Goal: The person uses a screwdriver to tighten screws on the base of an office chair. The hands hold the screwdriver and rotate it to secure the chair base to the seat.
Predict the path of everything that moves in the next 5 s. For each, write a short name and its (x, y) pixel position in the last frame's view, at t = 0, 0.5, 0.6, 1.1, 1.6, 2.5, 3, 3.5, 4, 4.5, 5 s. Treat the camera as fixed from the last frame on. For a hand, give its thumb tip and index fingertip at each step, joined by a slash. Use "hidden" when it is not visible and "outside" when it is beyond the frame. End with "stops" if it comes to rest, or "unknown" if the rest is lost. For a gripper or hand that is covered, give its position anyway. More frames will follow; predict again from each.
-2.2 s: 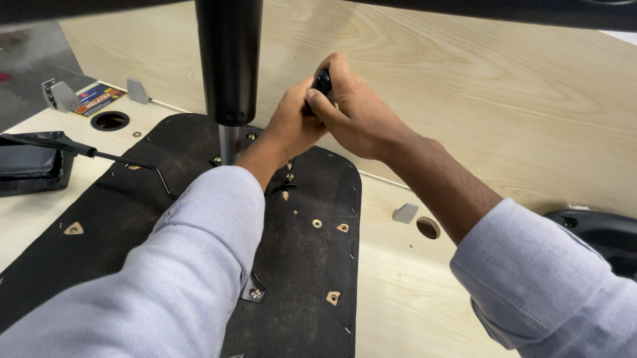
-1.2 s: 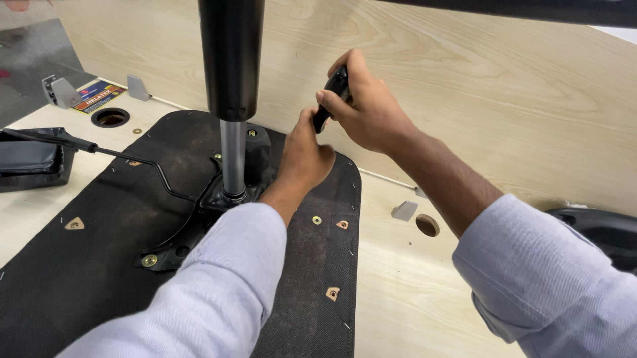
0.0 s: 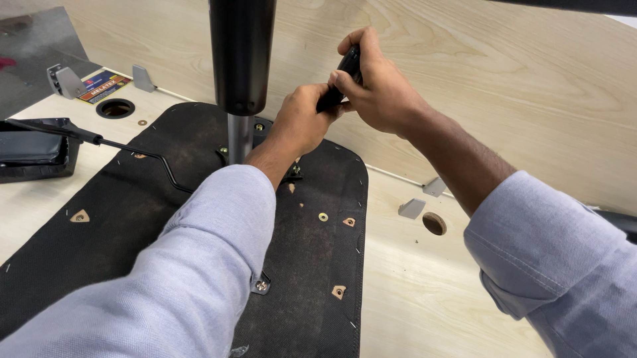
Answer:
black-handled screwdriver: (329, 98) (327, 97) (327, 96) (326, 75) (311, 69) (317, 61) (313, 62) (323, 67) (326, 62) (318, 82) (320, 86)
left hand: (343, 107)/(343, 103) (341, 104)/(337, 106) (339, 106)/(335, 104) (346, 71)/(331, 70) (331, 63)/(329, 84) (350, 66)/(307, 58) (335, 69)/(331, 82) (350, 82)/(325, 74) (343, 70)/(342, 86) (343, 75)/(330, 81) (359, 84)/(325, 83)
right hand: (334, 73)/(345, 52) (331, 69)/(342, 48) (330, 69)/(339, 48) (331, 54)/(330, 41) (307, 51)/(322, 41) (305, 58)/(328, 39) (301, 62)/(330, 51) (308, 68)/(338, 55) (313, 62)/(343, 56) (317, 60)/(316, 28) (304, 61)/(340, 48)

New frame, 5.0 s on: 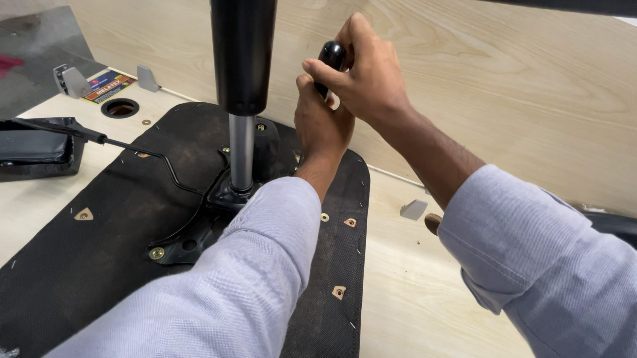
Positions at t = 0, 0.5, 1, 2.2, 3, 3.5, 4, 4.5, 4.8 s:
black-handled screwdriver: (321, 87) (320, 89) (317, 88) (333, 89) (330, 92) (341, 87) (338, 98) (340, 104) (335, 103)
left hand: (361, 86)/(327, 85) (353, 91)/(327, 89) (346, 84)/(342, 90) (361, 96)/(348, 103) (357, 94)/(347, 100) (372, 87)/(350, 90) (368, 115)/(353, 109) (306, 179)/(301, 161) (309, 180)/(297, 163)
right hand: (306, 63)/(342, 49) (319, 74)/(317, 42) (302, 72)/(310, 39) (322, 65)/(355, 57) (318, 68)/(357, 51) (347, 69)/(345, 34) (328, 72)/(365, 64) (352, 80)/(351, 36) (332, 79)/(340, 49)

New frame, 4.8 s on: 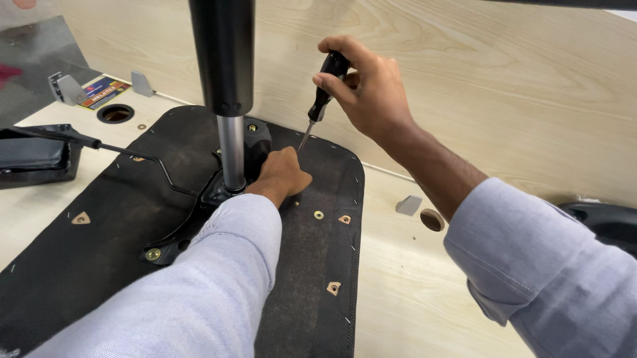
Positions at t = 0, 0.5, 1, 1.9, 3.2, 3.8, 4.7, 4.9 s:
black-handled screwdriver: (320, 102) (313, 107) (312, 102) (310, 92) (322, 116) (344, 120) (346, 102) (342, 105)
left hand: (302, 178)/(290, 163) (306, 178)/(292, 156) (353, 114)/(321, 98) (332, 88)/(321, 90) (359, 133)/(342, 119) (304, 181)/(299, 165) (290, 185)/(289, 177) (296, 178)/(291, 161)
right hand: (316, 79)/(323, 49) (319, 82)/(322, 56) (303, 92)/(304, 50) (295, 74)/(333, 58) (300, 119)/(328, 102) (328, 91)/(350, 82) (349, 93)/(376, 38) (346, 95)/(368, 46)

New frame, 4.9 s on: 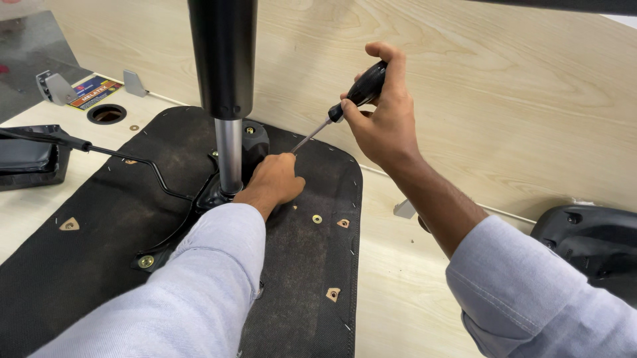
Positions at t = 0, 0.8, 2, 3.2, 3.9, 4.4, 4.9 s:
black-handled screwdriver: (343, 107) (350, 112) (327, 122) (324, 105) (324, 112) (322, 114) (319, 111)
right hand: (347, 98)/(371, 47) (354, 108)/(380, 64) (326, 117)/(346, 83) (329, 75)/(356, 63) (329, 91)/(332, 53) (328, 94)/(331, 56) (325, 92)/(324, 52)

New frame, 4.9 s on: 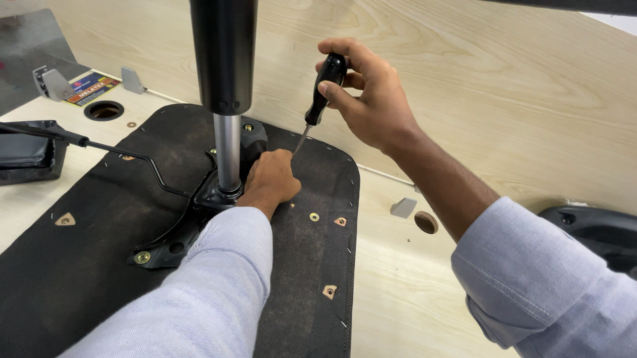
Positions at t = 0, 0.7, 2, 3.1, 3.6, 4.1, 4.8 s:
black-handled screwdriver: (317, 107) (320, 106) (315, 103) (324, 84) (316, 83) (323, 83) (332, 102)
left hand: (287, 182)/(287, 168) (288, 183)/(287, 167) (292, 187)/(285, 169) (348, 93)/(329, 88) (345, 86)/(341, 85) (341, 83)/(334, 94) (286, 166)/(289, 146)
right hand: (323, 89)/(323, 49) (328, 86)/(327, 45) (321, 86)/(319, 39) (326, 87)/(320, 42) (309, 75)/(333, 41) (320, 71)/(334, 44) (337, 77)/(347, 44)

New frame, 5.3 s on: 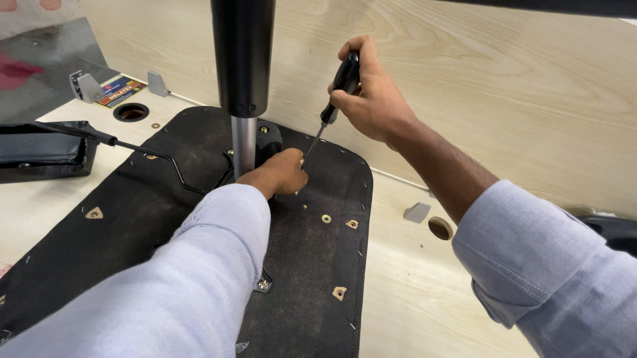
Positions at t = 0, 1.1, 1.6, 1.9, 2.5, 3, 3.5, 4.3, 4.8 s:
left hand: (299, 178)/(301, 166) (298, 196)/(302, 159) (298, 196)/(300, 168) (305, 195)/(301, 172) stops
right hand: (339, 94)/(345, 58) (330, 93)/(333, 58) (323, 97)/(327, 61) (326, 93)/(327, 60) (321, 78)/(343, 54) (329, 70)/(326, 41) (315, 71)/(325, 52) (321, 66)/(332, 52) (333, 72)/(350, 58)

